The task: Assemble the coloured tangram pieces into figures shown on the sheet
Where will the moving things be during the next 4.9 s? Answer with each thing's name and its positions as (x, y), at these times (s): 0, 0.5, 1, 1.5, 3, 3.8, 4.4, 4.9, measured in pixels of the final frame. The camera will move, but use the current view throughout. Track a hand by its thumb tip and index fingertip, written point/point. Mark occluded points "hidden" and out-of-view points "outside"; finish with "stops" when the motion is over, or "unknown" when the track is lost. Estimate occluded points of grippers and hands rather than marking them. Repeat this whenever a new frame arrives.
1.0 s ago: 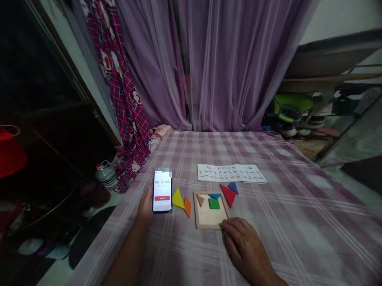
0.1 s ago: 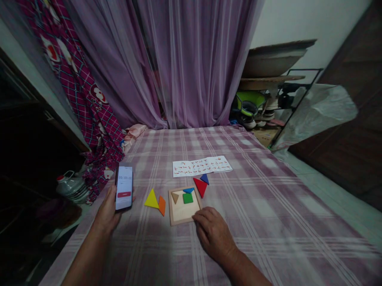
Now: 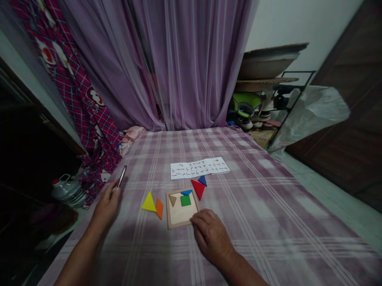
smartphone: (121, 180) (128, 187) (130, 187) (123, 198) stops
square wooden tray: (182, 208) (182, 208) (182, 208) (188, 207) (170, 208) (170, 208) (174, 212) (176, 212)
large red triangle: (198, 189) (198, 189) (198, 186) (196, 185) (199, 191) (194, 196) (190, 200) (184, 213)
large yellow triangle: (149, 203) (149, 203) (149, 203) (149, 203) (148, 203) (151, 209) (156, 219) (158, 211)
green square: (186, 200) (186, 200) (186, 200) (186, 200) (186, 200) (186, 200) (178, 202) (178, 201)
small light blue triangle: (187, 192) (187, 192) (187, 192) (187, 192) (187, 192) (187, 192) (173, 196) (174, 196)
small tan triangle: (173, 200) (173, 200) (173, 200) (173, 200) (173, 200) (173, 200) (165, 207) (166, 208)
left hand: (119, 187)/(119, 180) (130, 193)/(128, 187) (131, 193)/(127, 188) (191, 233)/(186, 195) (141, 203)/(142, 196) (152, 213)/(152, 203) (158, 225)/(156, 214) (159, 209)/(158, 206)
right hand: (199, 225)/(189, 220) (199, 226)/(189, 223) (203, 195)/(196, 189) (199, 191)/(195, 183) (202, 196)/(199, 190) (197, 195)/(198, 193) (190, 203)/(189, 201) (192, 203)/(192, 201)

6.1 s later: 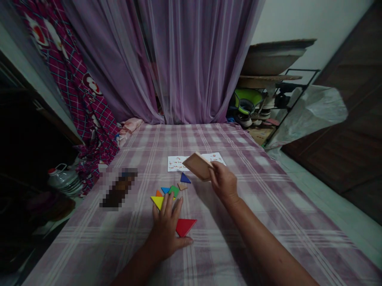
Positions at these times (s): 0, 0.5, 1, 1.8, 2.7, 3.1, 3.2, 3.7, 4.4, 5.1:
square wooden tray: (199, 167) (329, 248) (299, 222) stops
white figure sheet: (196, 161) (196, 161) (196, 161) (193, 163) (206, 181) (204, 182) (205, 185) (203, 181) stops
large red triangle: (184, 226) hidden hidden (154, 196) (152, 190) (153, 188) stops
large yellow triangle: (158, 202) (165, 185) (152, 184) (154, 186) (152, 182) (146, 185) (147, 184) (152, 180) stops
orange parallelogram: (159, 194) (155, 197) (140, 202) hidden hidden (139, 188) stops
green square: (174, 191) hidden hidden (147, 183) (146, 181) (146, 180) (147, 179) stops
small light blue triangle: (165, 191) hidden hidden hidden (146, 176) stops
dark blue triangle: (184, 179) (187, 177) (163, 176) (155, 179) (156, 175) stops
small tan triangle: (182, 187) (185, 186) (171, 184) (162, 182) stops
left hand: (189, 239)/(181, 199) (184, 193)/(185, 178) (167, 189)/(168, 183) (158, 199)/(153, 182) (154, 195)/(149, 181) (164, 193)/(165, 183) (168, 196)/(167, 184) (187, 209)/(188, 192) stops
right hand: (212, 169)/(209, 165) (313, 208)/(319, 221) (251, 187)/(243, 183) (215, 165)/(218, 155) (228, 179)/(231, 167) (230, 181)/(232, 169) (231, 182)/(232, 170) (218, 188)/(217, 175) (194, 202)/(191, 189) (197, 199)/(193, 194)

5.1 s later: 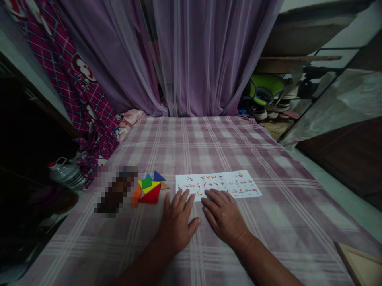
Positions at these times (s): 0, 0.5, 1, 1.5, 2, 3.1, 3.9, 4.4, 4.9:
large red triangle: (152, 195) (152, 195) (152, 195) (152, 195) (152, 195) (155, 203) (187, 227) (191, 230) (194, 239)
left hand: (194, 218)/(194, 196) (159, 190)/(156, 179) (145, 188)/(142, 180) (145, 188)/(142, 182) (144, 188)/(142, 181) (154, 215)/(157, 202) (180, 239)/(187, 225) (182, 239)/(182, 226) (185, 246)/(186, 236)
right hand: (205, 208)/(201, 201) (207, 209)/(202, 203) (207, 208)/(202, 202) (208, 208)/(201, 202) (208, 208)/(202, 202) (209, 208)/(202, 203) (213, 219)/(204, 215) (217, 238)/(207, 229) (209, 248)/(200, 231)

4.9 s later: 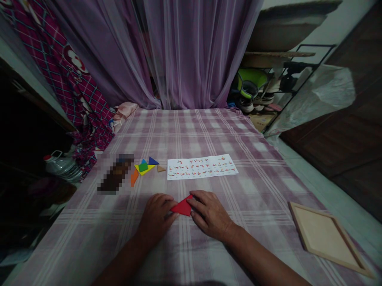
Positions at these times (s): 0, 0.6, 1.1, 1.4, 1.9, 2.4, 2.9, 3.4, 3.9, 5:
white figure sheet: (201, 167) (203, 162) (204, 161) (204, 161) (204, 161) (204, 161) (204, 161) (204, 161) (209, 159) (188, 158)
large red triangle: (183, 207) (184, 208) (185, 208) (187, 208) (185, 209) (184, 209) (197, 208) (198, 204) (198, 202) (195, 200)
large yellow triangle: (145, 171) (145, 171) (145, 171) (145, 171) (152, 168) (154, 187) (161, 193) (165, 193) (170, 194) (170, 194)
green square: (143, 168) (143, 168) (143, 168) (143, 168) (149, 174) (155, 182) (161, 189) (177, 194) (174, 192) (174, 192)
small light blue triangle: (144, 162) (144, 162) (144, 162) (144, 162) (148, 166) (154, 170) (159, 175) (176, 178) hidden (171, 174)
dark blue triangle: (153, 161) (153, 161) (153, 161) (153, 161) (154, 162) (159, 180) (166, 182) (181, 186) (178, 181) (178, 181)
small tan triangle: (161, 168) (161, 168) (161, 168) (161, 168) (160, 170) (165, 187) (167, 187) (174, 189) (182, 190) (182, 190)
left hand: (176, 211)/(177, 205) (183, 188)/(182, 173) (175, 215)/(184, 204) (178, 215)/(186, 203) (160, 169)/(158, 160) (158, 186)/(158, 172) (169, 192)/(166, 175) (186, 197)/(183, 179) (185, 165)/(176, 160) (160, 171)/(160, 163)
right hand: (194, 211)/(187, 200) (201, 179)/(201, 168) (195, 211)/(188, 199) (196, 210)/(188, 198) (197, 209)/(188, 199) (187, 218)/(180, 205) (203, 214)/(193, 203) (201, 211)/(194, 200) (201, 210)/(193, 199) (203, 212)/(195, 201)

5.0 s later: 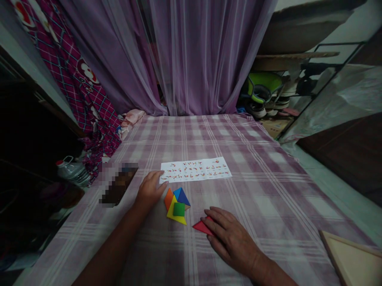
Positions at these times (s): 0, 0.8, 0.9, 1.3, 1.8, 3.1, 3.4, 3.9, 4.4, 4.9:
large red triangle: (203, 227) (198, 246) stops
large yellow triangle: (175, 214) (175, 214) (175, 214) (175, 214) (170, 201) (173, 207) (179, 212) (197, 215) (201, 217) (202, 217)
orange parallelogram: (168, 199) (165, 200) (165, 200) (161, 200) stops
green square: (178, 209) (178, 209) (178, 209) (175, 204) (177, 200) (180, 201) stops
left hand: (165, 183)/(165, 174) (171, 218)/(171, 195) (171, 218)/(172, 196) (168, 211)/(170, 197) (167, 206)/(171, 197) (166, 205)/(171, 199) (172, 210)/(179, 203) (183, 220)/(189, 210) (197, 238)/(199, 223) (196, 239)/(200, 223)
right hand: (213, 236)/(202, 221) (207, 229)/(198, 216) (198, 226)/(189, 213) (179, 212)/(173, 204) (179, 210)/(175, 199) (189, 203)/(183, 193) (193, 206)/(186, 202) (204, 204)/(207, 210) (211, 209)/(212, 215) (211, 209)/(212, 215)

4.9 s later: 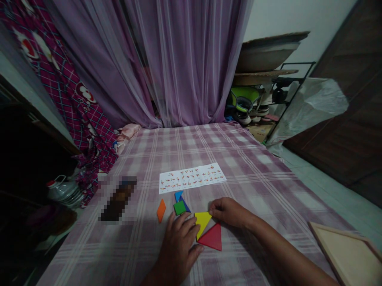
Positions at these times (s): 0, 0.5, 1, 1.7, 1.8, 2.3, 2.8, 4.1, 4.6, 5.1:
large yellow triangle: (202, 221) (202, 221) (210, 216) stops
dark blue triangle: (185, 203) (185, 203) (185, 203) (185, 203) (185, 203) (185, 203) (185, 203) (182, 205) (188, 211) (187, 210)
left hand: (199, 245)/(201, 228) (199, 241)/(202, 228) (211, 242)/(209, 221) (212, 245)/(209, 222) (212, 245)/(209, 222) (208, 246)/(206, 223) (206, 248)/(206, 228) (173, 214)/(177, 203) (191, 222)/(190, 211) (192, 217)/(187, 204)
right hand: (211, 213)/(212, 219) (213, 213)/(213, 219) (221, 209)/(219, 214) (221, 211)/(217, 215) (222, 213)/(216, 212) (228, 228)/(219, 208) (225, 229)/(218, 209) (229, 217)/(221, 213) stops

